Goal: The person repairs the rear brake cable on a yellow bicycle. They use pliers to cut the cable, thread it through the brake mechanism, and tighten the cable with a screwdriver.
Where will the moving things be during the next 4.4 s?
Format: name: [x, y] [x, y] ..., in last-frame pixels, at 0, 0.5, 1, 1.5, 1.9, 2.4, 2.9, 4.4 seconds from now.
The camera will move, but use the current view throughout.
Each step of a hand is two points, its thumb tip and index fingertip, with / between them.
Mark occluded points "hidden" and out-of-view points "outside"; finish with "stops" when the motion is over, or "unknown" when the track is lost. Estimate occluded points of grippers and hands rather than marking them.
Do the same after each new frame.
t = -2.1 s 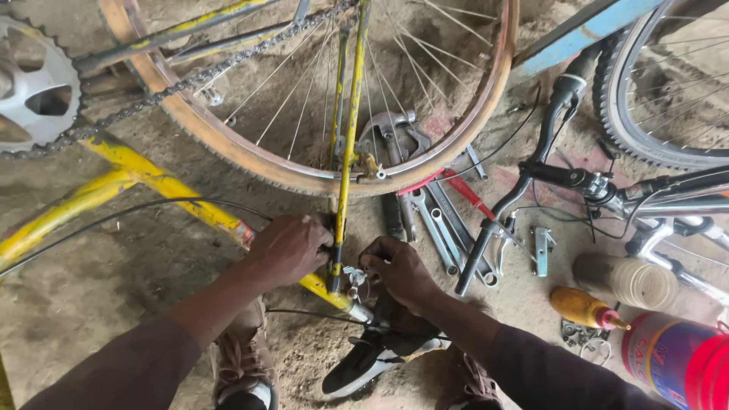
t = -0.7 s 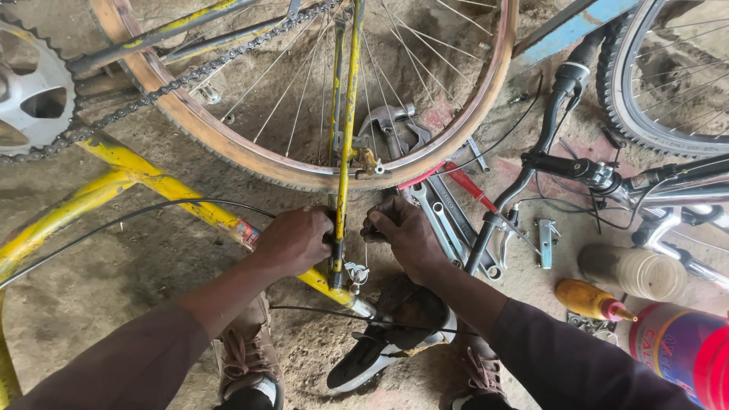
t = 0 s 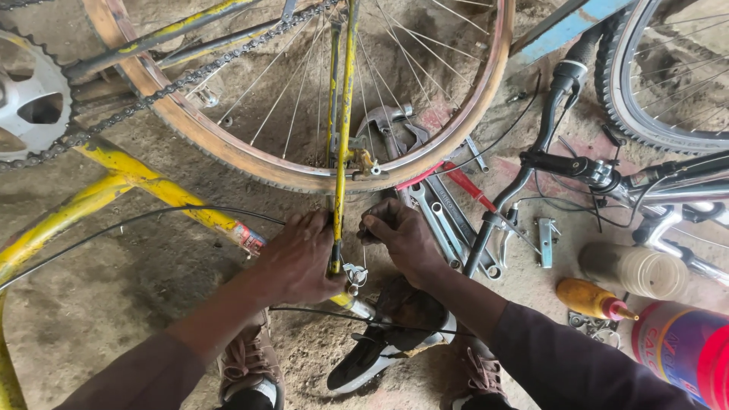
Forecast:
black brake cable with steel inner wire: [205, 207] [210, 215] [211, 213] [191, 214] [193, 218] [198, 216] [202, 215] [207, 223]
left hand: [336, 277]/[323, 243] [348, 276]/[327, 234] [348, 273]/[326, 236] [313, 257]/[310, 258] [320, 256]/[317, 253] [324, 262]/[312, 250] [329, 270]/[316, 249] [337, 274]/[322, 248]
right hand: [368, 217]/[367, 221] [370, 214]/[370, 217] [397, 188]/[395, 190] [358, 254]/[359, 254] [356, 258]/[360, 263] [354, 261]/[356, 266] [356, 261]/[358, 263] [368, 244]/[368, 251]

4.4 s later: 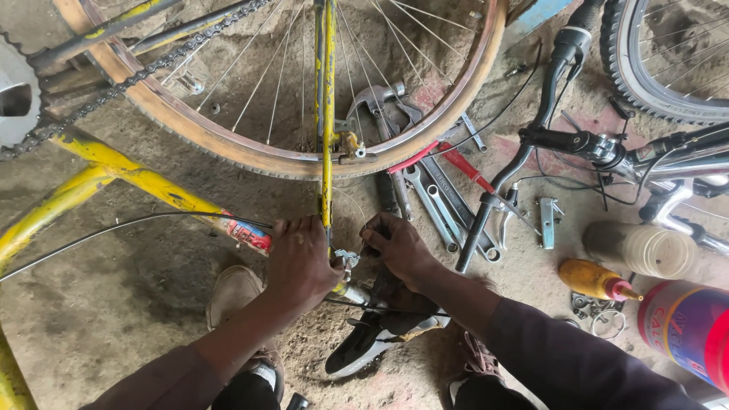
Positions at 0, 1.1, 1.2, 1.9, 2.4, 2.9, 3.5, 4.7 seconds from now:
black brake cable with steel inner wire: [199, 213] [198, 213] [200, 215] [198, 224] [200, 218] [186, 220] [109, 255] [174, 231]
left hand: [334, 261]/[318, 235] [310, 226]/[304, 229] [311, 231]/[309, 231] [310, 232]/[302, 229] [319, 231]/[313, 227] [316, 232]/[313, 220] [265, 246]/[242, 249] [283, 234]/[281, 235]
right hand: [365, 230]/[365, 237] [368, 224]/[368, 226] [369, 221]/[369, 224] [371, 221]/[371, 222] [373, 216]/[373, 217] [361, 210]/[360, 213] [350, 210]/[357, 216] [344, 201]/[349, 206]

